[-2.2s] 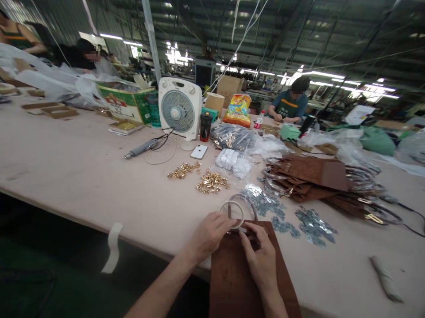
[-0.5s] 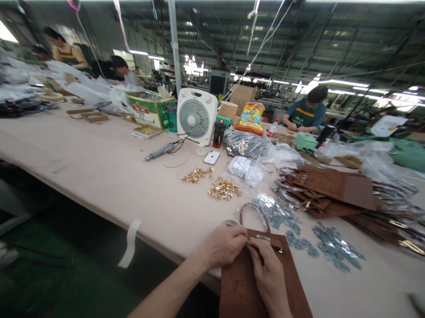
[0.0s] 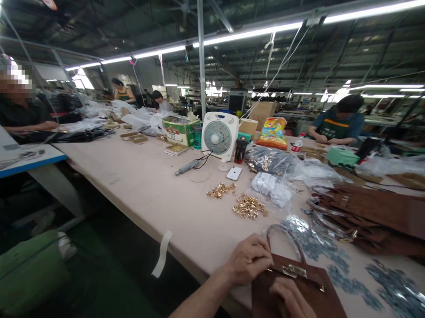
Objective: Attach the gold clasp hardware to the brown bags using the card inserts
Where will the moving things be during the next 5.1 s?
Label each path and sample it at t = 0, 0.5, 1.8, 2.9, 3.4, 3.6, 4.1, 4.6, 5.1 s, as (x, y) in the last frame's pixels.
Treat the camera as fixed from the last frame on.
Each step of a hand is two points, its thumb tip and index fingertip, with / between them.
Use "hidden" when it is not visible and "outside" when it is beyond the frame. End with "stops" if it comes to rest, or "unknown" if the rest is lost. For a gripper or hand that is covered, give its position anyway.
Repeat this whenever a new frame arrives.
gold clasp hardware: hidden (295, 272) (296, 270) (312, 272) (339, 277) (337, 273) (336, 275) (333, 274) (330, 272)
left hand: (271, 264)/(273, 267) (201, 187)/(203, 185) (212, 203)/(216, 194) (284, 221)/(279, 217) (330, 268)/(325, 258) (331, 270)/(323, 262) (332, 270)/(325, 264) (334, 275)/(330, 269) (330, 273)/(331, 269)

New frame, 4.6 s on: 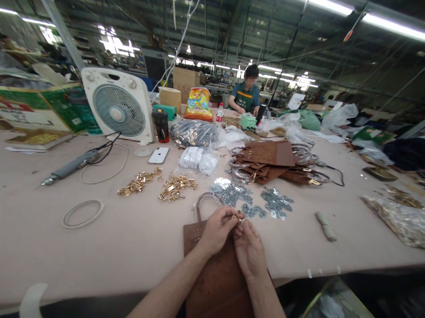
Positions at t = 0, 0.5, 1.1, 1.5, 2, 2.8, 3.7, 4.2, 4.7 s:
left hand: (239, 220)/(237, 216) (237, 220)/(238, 216) (237, 220)/(238, 216) (236, 221)/(237, 215) (237, 222)/(238, 215) (240, 223)/(242, 217) (242, 225)/(242, 217) (243, 229)/(244, 218) (239, 223)/(241, 216)
right hand: (245, 223)/(243, 218) (243, 223)/(241, 219) (242, 223)/(241, 221) (240, 223)/(240, 220) (242, 222)/(241, 218) (242, 224)/(237, 218) (244, 222)/(239, 221) (245, 220)/(241, 228) unknown

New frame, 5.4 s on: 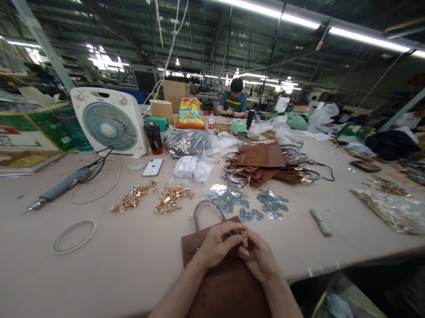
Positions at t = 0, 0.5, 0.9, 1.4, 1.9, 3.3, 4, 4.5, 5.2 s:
brown leather bag: (229, 283) (229, 283) (229, 283) (229, 283) (229, 283) (229, 283) (229, 283) (223, 297) (224, 284)
gold clasp hardware: (244, 236) (243, 235) (237, 226) (237, 227) (239, 230) (244, 232) (241, 233) (227, 242) (226, 231)
left hand: (243, 238)/(248, 228) (241, 238)/(247, 233) (237, 228)/(236, 224) (237, 231)/(237, 227) (240, 233)/(239, 229) (242, 236)/(246, 230) (208, 224)/(209, 212) (203, 245)/(201, 246) (192, 228)/(192, 222)
right hand: (246, 230)/(242, 236) (242, 227)/(240, 235) (242, 231)/(241, 228) (242, 232)/(240, 231) (245, 235)/(243, 235) (255, 228)/(244, 223) (244, 235)/(244, 225) (227, 250)/(226, 240) (225, 233)/(223, 225)

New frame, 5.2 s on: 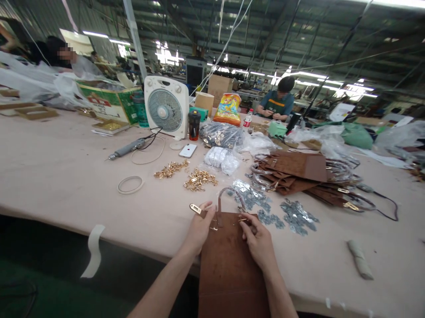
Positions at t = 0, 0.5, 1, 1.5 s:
left hand: (215, 206)/(213, 203) (223, 216)/(215, 205) (222, 216)/(216, 208) (223, 217)/(221, 210)

